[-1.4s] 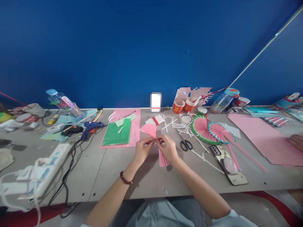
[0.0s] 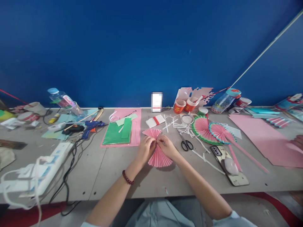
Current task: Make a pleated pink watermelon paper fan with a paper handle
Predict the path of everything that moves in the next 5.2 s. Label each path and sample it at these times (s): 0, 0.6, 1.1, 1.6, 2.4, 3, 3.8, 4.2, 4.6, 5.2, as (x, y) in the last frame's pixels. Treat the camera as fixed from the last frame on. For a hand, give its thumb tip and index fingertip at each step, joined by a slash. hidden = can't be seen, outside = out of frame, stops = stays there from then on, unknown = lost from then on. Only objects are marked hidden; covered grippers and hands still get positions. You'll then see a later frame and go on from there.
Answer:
left hand: (155, 142)/(157, 143) (156, 140)/(154, 143) (156, 139)/(154, 142) (156, 140)/(153, 138) (153, 138)/(153, 140) (154, 138)/(155, 144) (154, 138)/(154, 146) (153, 138)/(153, 144) (152, 137)/(153, 141) (155, 139)/(152, 137)
right hand: (159, 141)/(158, 144) (158, 141)/(158, 140) (157, 140)/(155, 140) (161, 136)/(160, 137) (160, 137)/(160, 138) (159, 137)/(158, 138) (158, 137)/(160, 140) (159, 137)/(161, 139) (159, 137)/(160, 138) (157, 138)/(158, 140)

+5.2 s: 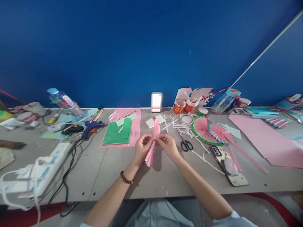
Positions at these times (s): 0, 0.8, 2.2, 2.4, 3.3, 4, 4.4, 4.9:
pleated pink paper fan with green edges: (154, 141) (154, 142) (155, 145) (156, 145) (157, 146) stops
left hand: (154, 139)/(152, 138) (153, 138)/(148, 138) (155, 141)/(154, 139) (155, 142)/(155, 140) (154, 144)/(157, 140) (154, 144)/(158, 143) (154, 144)/(157, 144) (156, 145)/(154, 147)
right hand: (157, 139)/(158, 140) (156, 140)/(157, 141) (156, 140)/(158, 137) (156, 140)/(157, 140) (158, 142)/(154, 133) (159, 144)/(154, 132) (159, 144)/(153, 133) (158, 146)/(152, 140)

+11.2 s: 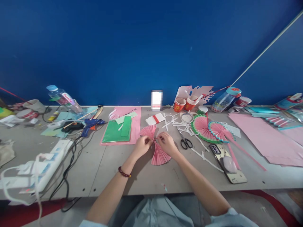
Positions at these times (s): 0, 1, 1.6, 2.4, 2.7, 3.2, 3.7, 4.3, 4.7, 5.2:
right hand: (159, 138)/(157, 140) (154, 142)/(156, 143) (158, 139)/(157, 141) (158, 137)/(157, 140) stops

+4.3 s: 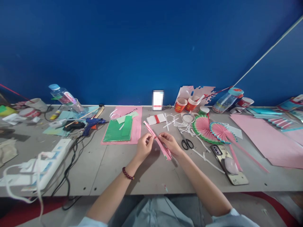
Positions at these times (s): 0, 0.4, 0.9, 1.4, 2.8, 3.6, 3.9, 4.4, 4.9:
left hand: (154, 136)/(155, 140) (154, 135)/(155, 139) (154, 135)/(152, 137) (157, 140)/(156, 137) (159, 139)/(160, 142) (159, 144)/(159, 146) (160, 140)/(162, 143) (161, 143)/(160, 147) (162, 143)/(161, 146)

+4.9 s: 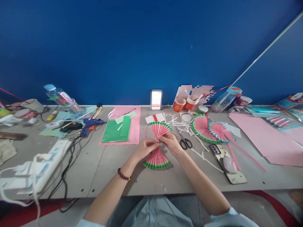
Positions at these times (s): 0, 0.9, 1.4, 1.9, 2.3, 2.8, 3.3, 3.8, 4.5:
pleated pink paper fan with green edges: (158, 143) (157, 145) (152, 138) (145, 137) (144, 137) (145, 132) (150, 133) (153, 134) (154, 138)
left hand: (160, 143)/(160, 146) (160, 144)/(157, 149) (153, 136)/(153, 138) (146, 132)/(142, 139) (146, 132)/(144, 138) (144, 130)/(141, 131) (150, 133)/(145, 130) (153, 137)/(150, 131) (152, 136)/(149, 136)
right hand: (158, 137)/(159, 138) (157, 138)/(159, 140) (162, 131)/(158, 131) (156, 150)/(146, 145) (152, 156)/(149, 147) (163, 132)/(161, 134) (169, 128)/(167, 128) (171, 127)/(170, 126) (170, 126)/(169, 126)

